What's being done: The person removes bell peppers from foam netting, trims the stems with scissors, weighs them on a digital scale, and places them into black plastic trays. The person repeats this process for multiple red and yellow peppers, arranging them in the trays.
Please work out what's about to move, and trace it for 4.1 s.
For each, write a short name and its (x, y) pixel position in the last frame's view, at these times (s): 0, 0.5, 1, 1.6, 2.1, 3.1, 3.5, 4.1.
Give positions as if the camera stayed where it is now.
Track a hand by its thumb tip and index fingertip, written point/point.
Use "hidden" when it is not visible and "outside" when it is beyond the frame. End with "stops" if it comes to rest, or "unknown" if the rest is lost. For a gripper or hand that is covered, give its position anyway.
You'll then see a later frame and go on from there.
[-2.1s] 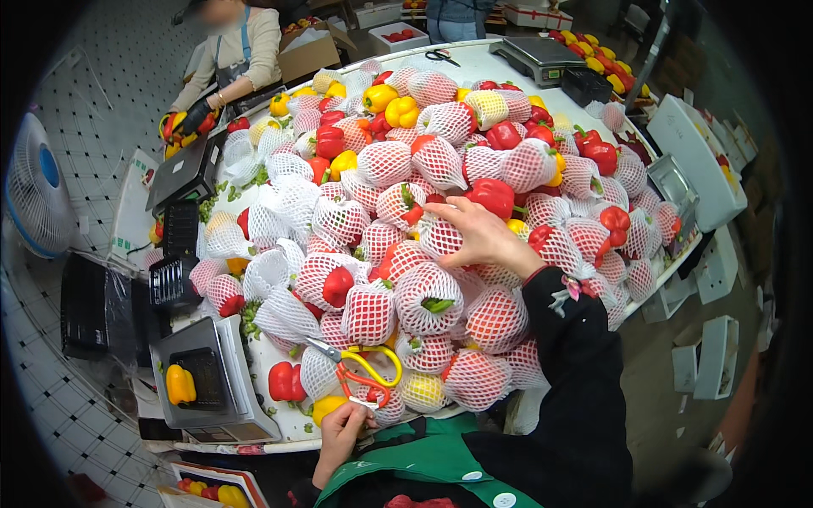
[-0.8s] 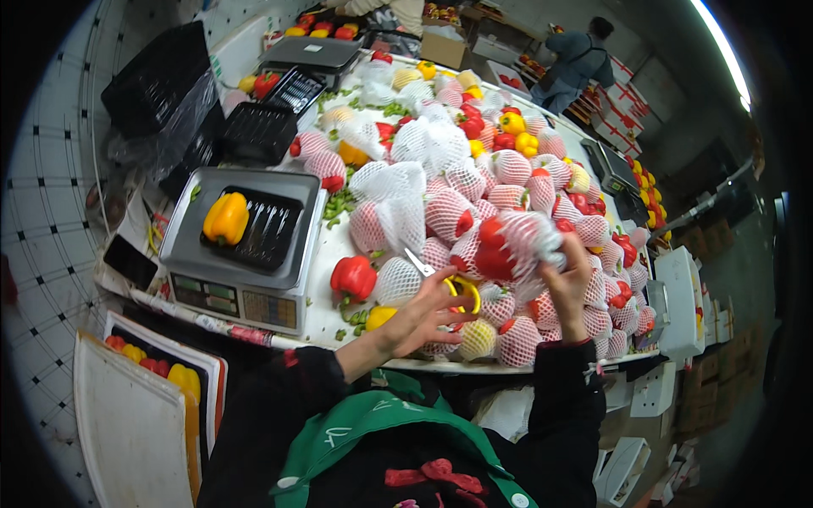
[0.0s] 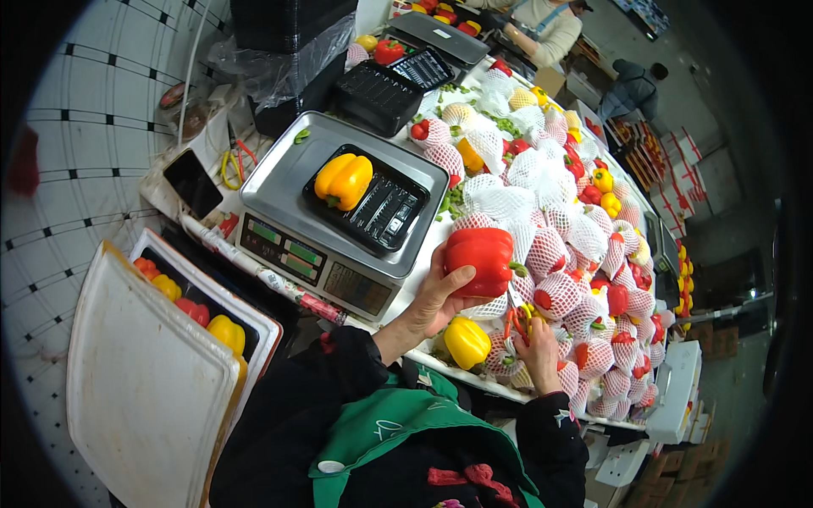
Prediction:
large red bell pepper: (480, 262) (435, 273) (447, 279) (399, 202) (396, 187) (396, 187) (391, 186) (385, 198)
yellow and orange scissors: (518, 315) (525, 320) (492, 314) (515, 317) (503, 312) hidden hidden (514, 330)
slim yellow bell pepper: (343, 180) (343, 180) (343, 180) (343, 180) (343, 180) (343, 180) (343, 176) (329, 169)
left hand: (471, 268)/(462, 237) (423, 277)/(435, 259) (435, 282)/(442, 268) (421, 213)/(379, 167) (420, 153)/(389, 140) (282, 162)/(293, 149) (330, 197)/(342, 147) (321, 194)/(337, 147)
right hand: (519, 336)/(532, 326) (508, 347)/(536, 312) (484, 331)/(508, 309) (510, 324)/(525, 324) (509, 331)/(525, 316) (437, 240)/(443, 200) (395, 203)/(404, 154) (448, 287)/(456, 260)

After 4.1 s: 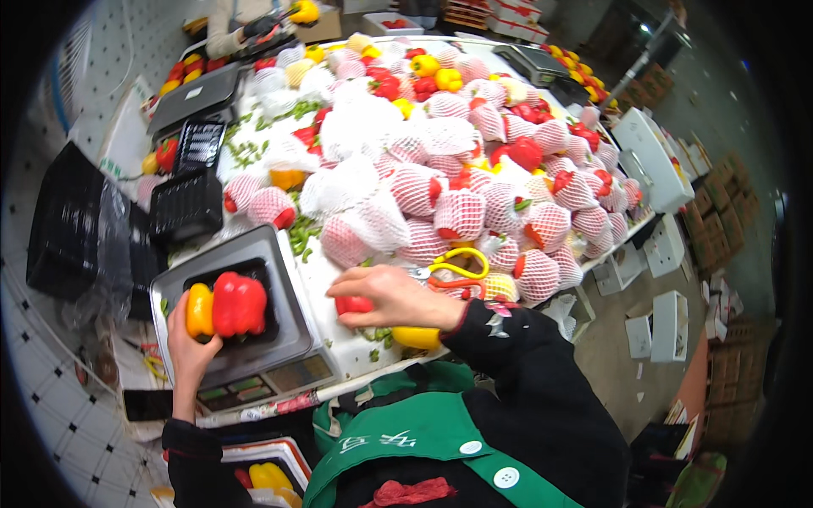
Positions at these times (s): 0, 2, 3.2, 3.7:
slim yellow bell pepper: (199, 311) (336, 178) stops
yellow bell pepper: hidden (473, 169) (495, 181) (486, 151)
left hand: (213, 331)/(187, 292) (421, 178)/(411, 157) (502, 196)/(487, 171) (493, 145)/(470, 136)
right hand: (349, 321)/(336, 291) (503, 203)/(489, 171) (541, 160)/(558, 132) (544, 155)/(558, 134)

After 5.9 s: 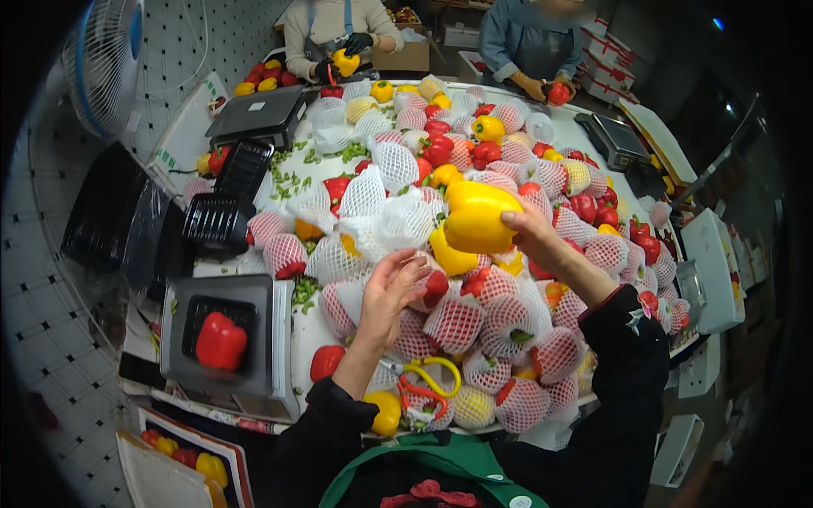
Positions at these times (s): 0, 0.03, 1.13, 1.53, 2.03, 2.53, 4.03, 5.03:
long yellow bell pepper: (481, 217) (477, 232) (319, 407) (303, 381) (290, 342) hidden (358, 253) (358, 271)
white foam netting: (400, 222) (400, 222) (400, 222) (370, 226) (410, 266) (346, 291) (466, 241) (465, 255)
left hand: (409, 265)/(414, 253) (405, 270)/(421, 262) (306, 409)/(310, 380) (296, 384)/(292, 364) (266, 349)/(285, 323) (297, 344)/(306, 319) (373, 274)/(358, 244) (365, 292)/(355, 263)
right hand: (508, 198)/(484, 183) (500, 224)/(478, 196) (380, 272)/(365, 217) (349, 287)/(336, 257) (411, 341)/(390, 318) (381, 336)/(332, 341) (473, 283)/(483, 243) (456, 175)/(460, 155)

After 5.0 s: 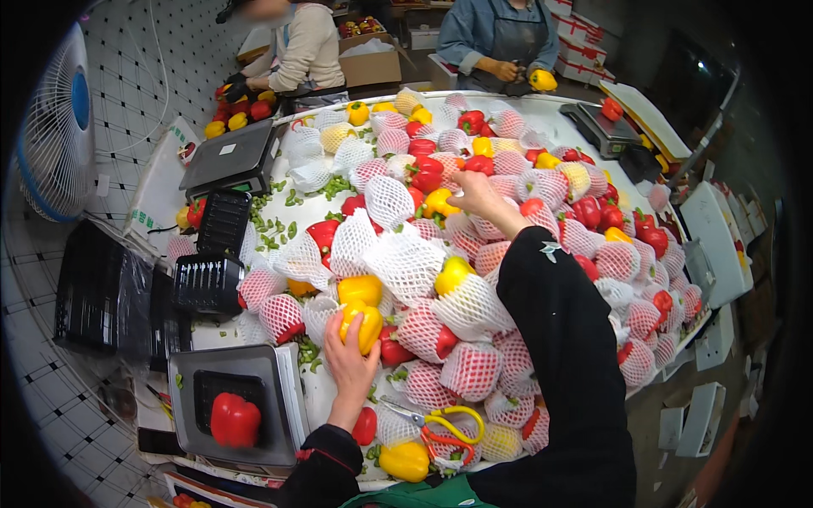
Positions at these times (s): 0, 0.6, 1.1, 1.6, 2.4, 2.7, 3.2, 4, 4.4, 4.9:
long yellow bell pepper: (361, 325) (360, 329) (350, 343) stops
round yellow bell pepper: (441, 202) (430, 187) (385, 363) (378, 418) (424, 448) (420, 449) (364, 414) (348, 408) (329, 408) (356, 411)
white foam netting: (473, 309) (473, 309) (473, 309) (484, 321) (413, 295) (415, 421) (391, 452) (406, 407) (458, 338) (455, 357)
left hand: (371, 343)/(356, 318) (374, 345)/(356, 321) (384, 384)/(368, 342) (381, 441)/(358, 392) (431, 474)/(378, 401) (430, 474)/(368, 406) (368, 439)/(355, 393) (309, 421)/(342, 382) (279, 423)/(333, 384) (316, 420)/(351, 387)
right hand: (447, 202)/(447, 179) (432, 207)/(436, 168) (407, 385)/(366, 333) (489, 292)/(473, 277) (448, 343)/(435, 343) (400, 402)/(377, 383) (394, 432)/(380, 433) (396, 383)/(405, 373) (443, 320)/(434, 308) (435, 363)/(433, 333)

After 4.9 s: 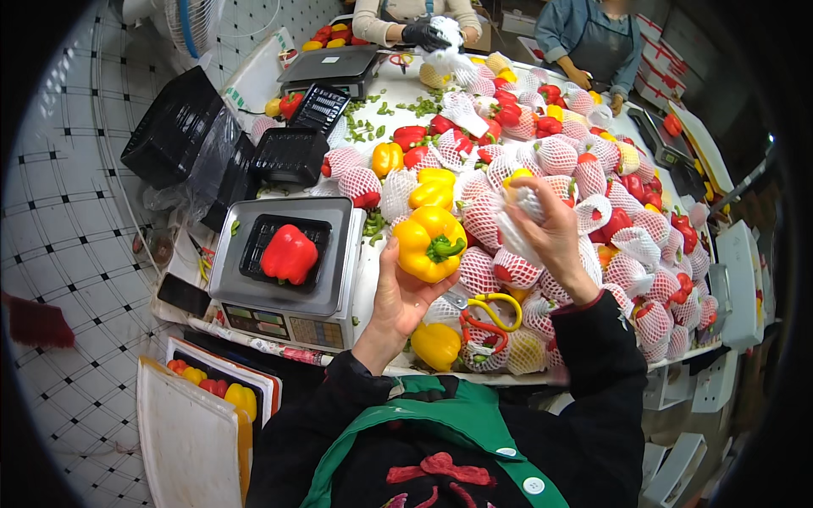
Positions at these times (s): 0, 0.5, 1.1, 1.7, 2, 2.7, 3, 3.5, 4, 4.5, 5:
yellow and orange scissors: (481, 314) (481, 314) (481, 314) (481, 314) (481, 314) (476, 312) (480, 312) (519, 314) (499, 325) hidden hidden
round yellow bell pepper: (428, 244) (427, 256) (453, 270) (432, 251) (454, 263) (405, 242) (395, 248) (393, 259) (426, 257) (436, 375) (421, 309)
white foam netting: (521, 222) (475, 248) (456, 240) (497, 235) (493, 231) (570, 224) stops
left hand: (393, 237)/(425, 231) (392, 248)/(426, 235) (464, 307)/(420, 221) (446, 285)/(401, 202) (459, 292)/(446, 222) (367, 241)/(391, 227) (347, 246)/(387, 234) (325, 293)/(381, 244) (387, 262)/(419, 243) (305, 408)/(406, 313) (379, 300)/(418, 283)
right hand: (506, 219)/(511, 188) (459, 257)/(453, 213) (468, 224)/(464, 206) (497, 212)/(488, 189) (494, 224)/(491, 201) (485, 328)/(495, 313) (485, 326)/(502, 307) (513, 342)/(534, 305) (485, 343)/(507, 322) (503, 321)/(523, 307) (427, 321)/(424, 254)

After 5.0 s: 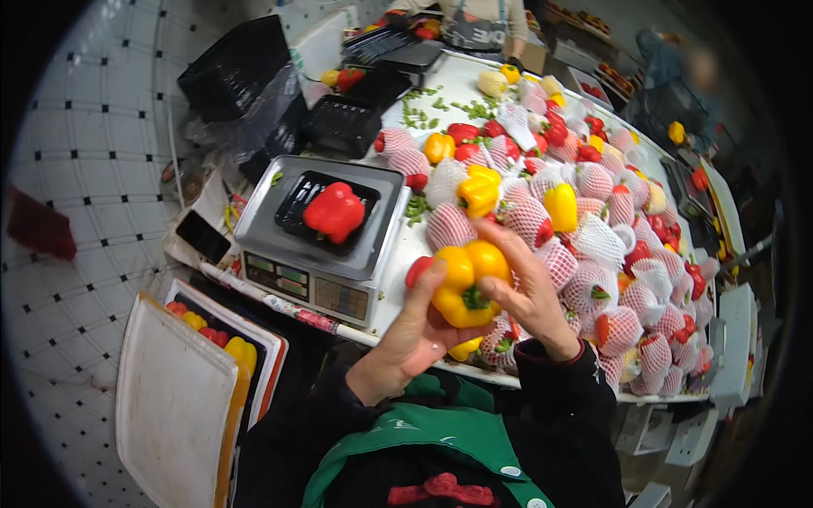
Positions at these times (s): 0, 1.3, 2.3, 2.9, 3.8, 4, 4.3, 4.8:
round yellow bell pepper: (469, 283) (297, 198) (297, 198) (297, 198) (305, 194) (308, 193) (295, 195) (317, 197)
left hand: (436, 264)/(466, 261) (435, 233)/(463, 213) (373, 252)/(385, 247) (290, 219)/(278, 205) (309, 197)/(302, 181) (314, 197)/(314, 182) (285, 197)/(286, 195) (308, 184)/(297, 184)
right hand: (477, 293)/(485, 230) (423, 332)/(423, 295) (458, 298)/(462, 295) (366, 282)/(366, 262) (372, 334)/(368, 327) (384, 332)/(372, 323) (411, 298)/(422, 292) (359, 231)/(388, 194)

